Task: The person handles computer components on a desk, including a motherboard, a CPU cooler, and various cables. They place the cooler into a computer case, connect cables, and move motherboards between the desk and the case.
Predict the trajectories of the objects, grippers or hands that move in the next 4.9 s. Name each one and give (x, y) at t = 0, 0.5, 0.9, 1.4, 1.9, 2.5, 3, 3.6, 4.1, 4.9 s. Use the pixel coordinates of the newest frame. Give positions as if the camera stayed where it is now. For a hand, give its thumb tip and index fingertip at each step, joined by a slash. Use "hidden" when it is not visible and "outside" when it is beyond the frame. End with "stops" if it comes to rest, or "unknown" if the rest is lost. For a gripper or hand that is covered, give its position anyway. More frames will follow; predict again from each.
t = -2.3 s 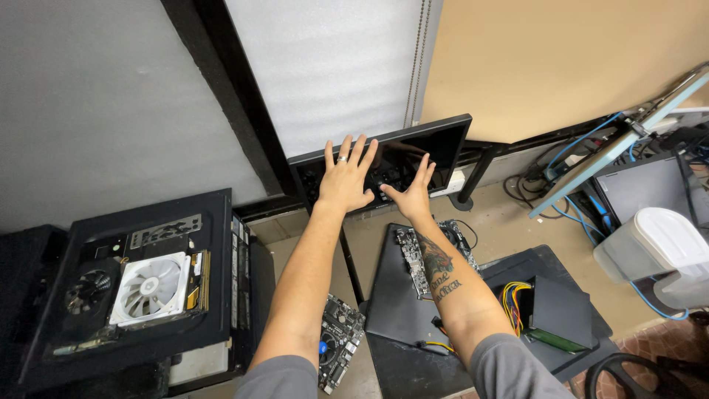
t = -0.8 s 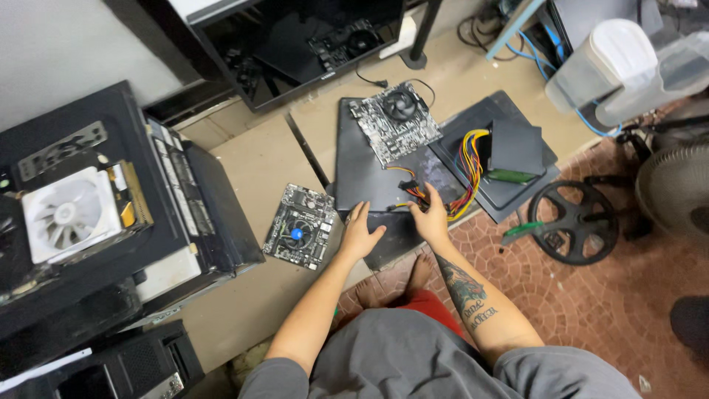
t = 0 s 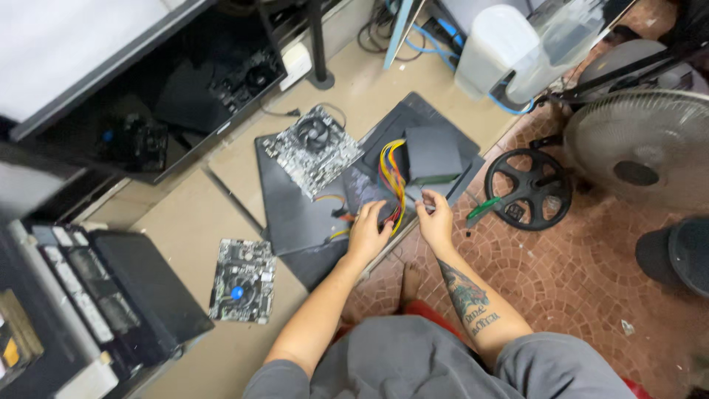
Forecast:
motherboard with blue-centered cooler fan: (243, 282) (243, 282) (243, 282) (243, 282) (243, 282) (233, 261) (235, 256) (242, 274) (244, 265) (320, 233)
power supply with colored cables: (433, 154) (430, 156) (428, 157) (432, 151) (432, 136) stops
left hand: (390, 224)/(382, 203) (421, 169)/(400, 164) (422, 164)/(402, 167) (420, 174)/(400, 164) (324, 220)/(301, 220) (248, 284)/(210, 279) (250, 276)/(213, 260) (251, 289)/(217, 278) (244, 283)/(218, 277) (303, 250)/(307, 234)
right hand: (418, 202)/(424, 191) (453, 165)/(469, 152) (449, 160)/(453, 155) (433, 155)/(445, 132) (337, 215)/(328, 188) (271, 275)/(256, 255) (264, 260)/(269, 239) (266, 266)/(271, 247) (258, 247)/(262, 229) (348, 245)/(353, 220)

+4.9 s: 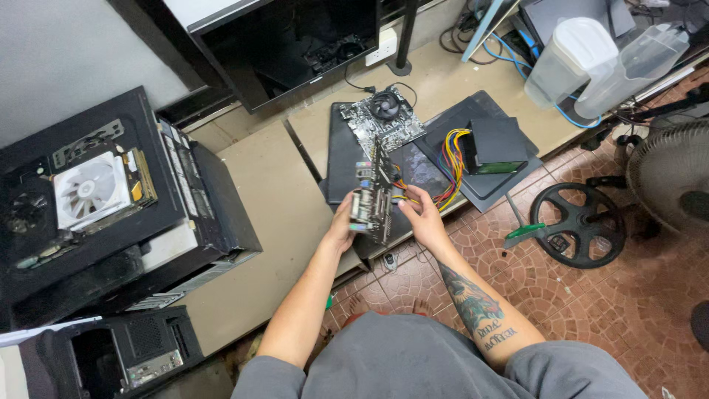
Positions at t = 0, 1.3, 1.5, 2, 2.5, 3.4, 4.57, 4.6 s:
motherboard with blue-centered cooler fan: (374, 194) (462, 187) (466, 185) (465, 188) (463, 191) (458, 186) (291, 191) (284, 190)
left hand: (358, 203)/(363, 192) (454, 211)/(453, 198) (460, 224)/(453, 215) (455, 236)/(456, 223) (459, 238)/(458, 229) (467, 243)/(448, 234) (260, 239)/(229, 224) (252, 241)/(219, 225)
right hand: (400, 204)/(408, 186) (498, 207)/(481, 194) (503, 206)/(485, 195) (501, 203)/(484, 197) (499, 205)/(483, 201) (497, 204)/(479, 189) (325, 206)/(309, 187) (318, 206)/(302, 186)

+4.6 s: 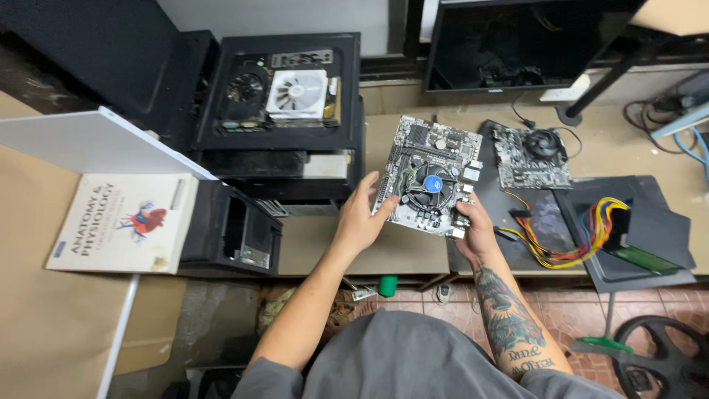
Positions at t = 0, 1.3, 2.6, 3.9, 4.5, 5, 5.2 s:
motherboard with blue-centered cooler fan: (430, 177) (292, 89) (274, 77) (272, 85) (273, 92) stops
left hand: (392, 201)/(372, 174) (288, 126)/(278, 123) (218, 91)/(221, 94) (274, 87)/(238, 54) (293, 104)/(247, 64) (412, 150)/(395, 106) (466, 184)/(463, 143)
right hand: (460, 205)/(451, 181) (352, 97)/(337, 96) (296, 87)/(305, 79) (279, 75)/(282, 40) (327, 80)/(334, 62) (412, 138)/(421, 119) (483, 184)/(494, 166)

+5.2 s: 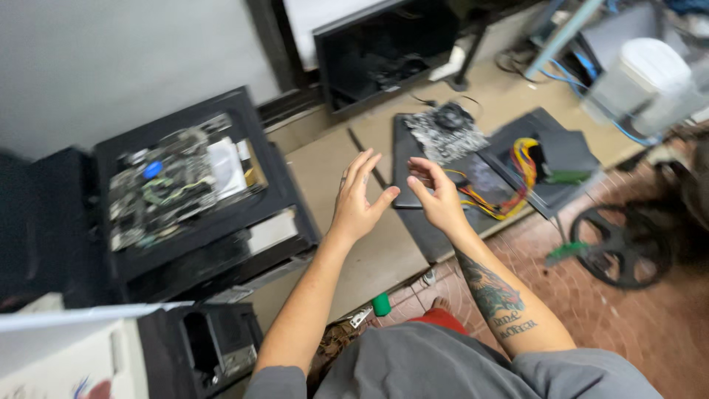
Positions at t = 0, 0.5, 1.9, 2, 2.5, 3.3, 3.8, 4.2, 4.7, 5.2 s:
motherboard with black cooler fan: (445, 133) (445, 133) (444, 141) (442, 142) (442, 148) (526, 157) (548, 194) (565, 202) (515, 189) (439, 191)
left hand: (396, 191)/(376, 155) (516, 209)/(507, 182) (433, 151)/(411, 157) (429, 149)/(416, 157) (409, 143)/(408, 155) (471, 154)/(473, 156) (503, 184)/(503, 182) (520, 200)/(506, 191) (488, 200)/(471, 188) (437, 214)/(400, 176)
right hand: (410, 180)/(412, 160) (535, 212)/(540, 197) (473, 149)/(486, 140) (475, 148)/(486, 142) (474, 153)/(476, 158) (587, 168)/(585, 172) (646, 212)/(647, 198) (570, 237)/(627, 197) (511, 222)/(555, 174) (448, 214)/(464, 177)

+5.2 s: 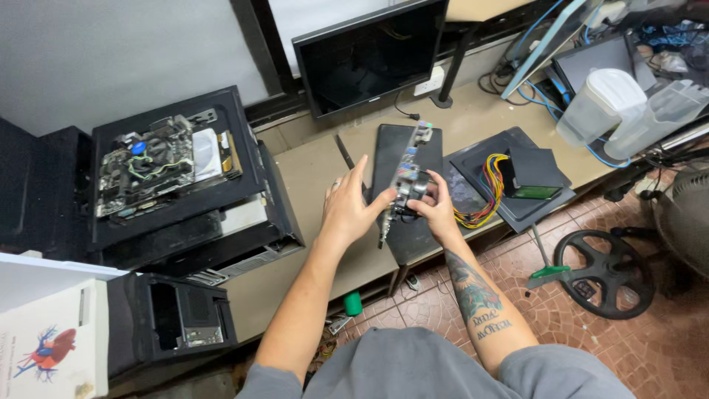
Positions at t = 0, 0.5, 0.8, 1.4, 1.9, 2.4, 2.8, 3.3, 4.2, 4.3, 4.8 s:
motherboard with black cooler fan: (404, 183) (403, 176) (378, 152) (269, 136) (219, 109) (95, 106) outside outside (3, 166) stops
left hand: (391, 195)/(361, 160) (400, 234)/(384, 194) (357, 184)/(352, 166) (244, 157)/(249, 149) (169, 139)/(171, 128) (121, 173)/(86, 162) (61, 199)/(15, 204) (79, 201)/(23, 227) (97, 196)/(22, 227) (116, 188)/(31, 202) (179, 176)/(112, 176)
right hand: (411, 204)/(428, 171) (415, 186)/(400, 184) (385, 168)/(389, 153) (296, 162)/(300, 107) (220, 108)/(225, 63) (135, 125)/(72, 39) (57, 153)/outside (63, 175)/outside (51, 173)/outside (57, 153)/(14, 104) (183, 162)/(189, 133)

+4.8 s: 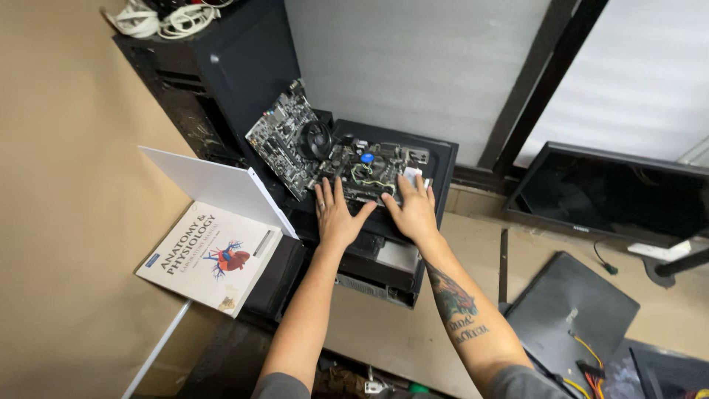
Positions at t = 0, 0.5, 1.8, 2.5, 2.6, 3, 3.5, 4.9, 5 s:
left hand: (374, 205)/(335, 177) (396, 219)/(363, 181) outside outside outside outside outside outside outside
right hand: (384, 197)/(401, 178) (402, 202)/(422, 176) outside outside outside outside outside outside outside

